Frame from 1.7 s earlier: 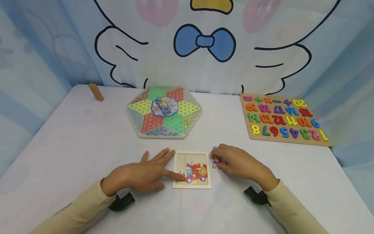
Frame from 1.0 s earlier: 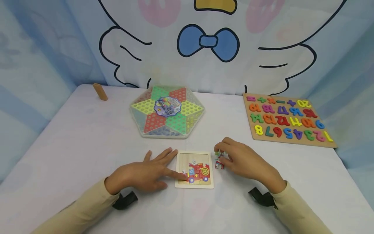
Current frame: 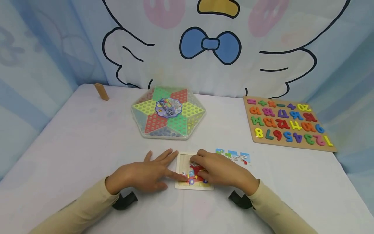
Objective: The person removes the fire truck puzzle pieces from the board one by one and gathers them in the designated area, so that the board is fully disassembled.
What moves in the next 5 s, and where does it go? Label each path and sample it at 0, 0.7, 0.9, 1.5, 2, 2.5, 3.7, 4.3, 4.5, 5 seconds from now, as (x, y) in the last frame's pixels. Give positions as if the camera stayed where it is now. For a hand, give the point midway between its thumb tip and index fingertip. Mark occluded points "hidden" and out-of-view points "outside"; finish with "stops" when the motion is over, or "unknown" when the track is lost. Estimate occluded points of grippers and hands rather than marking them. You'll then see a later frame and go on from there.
puzzle piece with red cab and blue window: (195, 170) (195, 169) (195, 169) (195, 168) (196, 165) (224, 158) (233, 168) stops
right hand: (196, 167) (195, 167) (195, 167) (194, 167) (194, 164) (222, 158) (231, 165) stops

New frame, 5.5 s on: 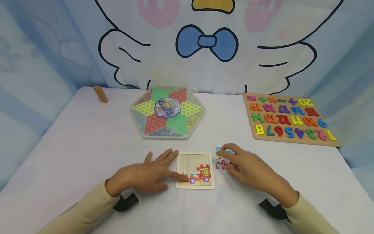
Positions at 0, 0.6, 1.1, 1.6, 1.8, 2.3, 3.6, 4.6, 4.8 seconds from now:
puzzle piece with yellow hose reel: (205, 170) (205, 170) (205, 170) (204, 169) (204, 169) (204, 168) (246, 168) stops
right hand: (221, 161) (202, 172) (203, 172) (204, 168) (204, 167) (204, 167) (246, 168) (243, 166) (243, 166)

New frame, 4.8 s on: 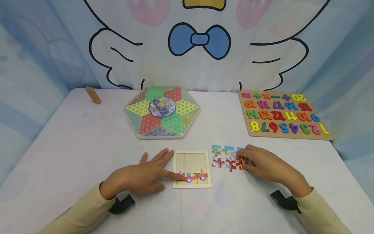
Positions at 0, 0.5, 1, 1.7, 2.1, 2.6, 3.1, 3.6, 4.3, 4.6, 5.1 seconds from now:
puzzle piece with red front bumper: (181, 175) (181, 175) (181, 175) (181, 175) (181, 175) (181, 177) (181, 177) (181, 177) (184, 172) (210, 160) (220, 177)
right hand: (239, 163) (241, 162) (222, 159) (183, 177) (184, 177) (184, 176) (182, 175) (182, 176) (183, 171) (208, 160) (219, 176)

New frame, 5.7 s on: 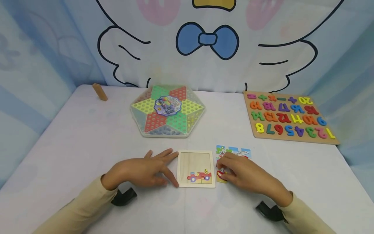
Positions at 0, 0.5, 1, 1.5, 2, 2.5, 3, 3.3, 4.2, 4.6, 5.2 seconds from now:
puzzle piece with front wheel: (195, 178) (195, 178) (195, 178) (195, 178) (195, 178) (195, 178) (194, 178) (194, 178) (195, 174) (224, 161) (235, 178)
right hand: (220, 173) (220, 173) (220, 172) (219, 168) (200, 167) (195, 173) (195, 175) (196, 176) (194, 175) (224, 162) (233, 180)

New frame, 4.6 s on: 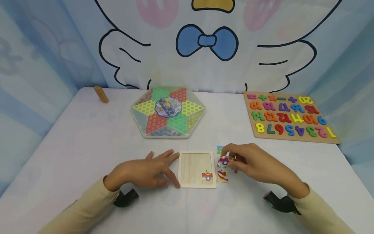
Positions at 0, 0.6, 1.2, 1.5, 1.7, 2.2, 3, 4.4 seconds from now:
puzzle piece with front wheel: (225, 161) (235, 178) stops
right hand: (224, 162) (234, 180) (232, 178) (232, 178) (231, 177) (232, 177) (223, 167) (208, 177)

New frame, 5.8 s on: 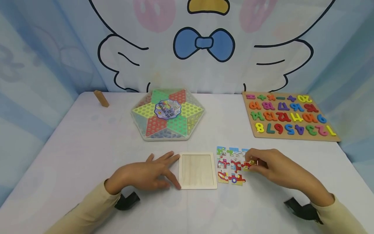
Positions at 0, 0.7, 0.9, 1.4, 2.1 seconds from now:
puzzle piece with rear wheel: (250, 164) (252, 178) stops
right hand: (245, 167) (248, 179) stops

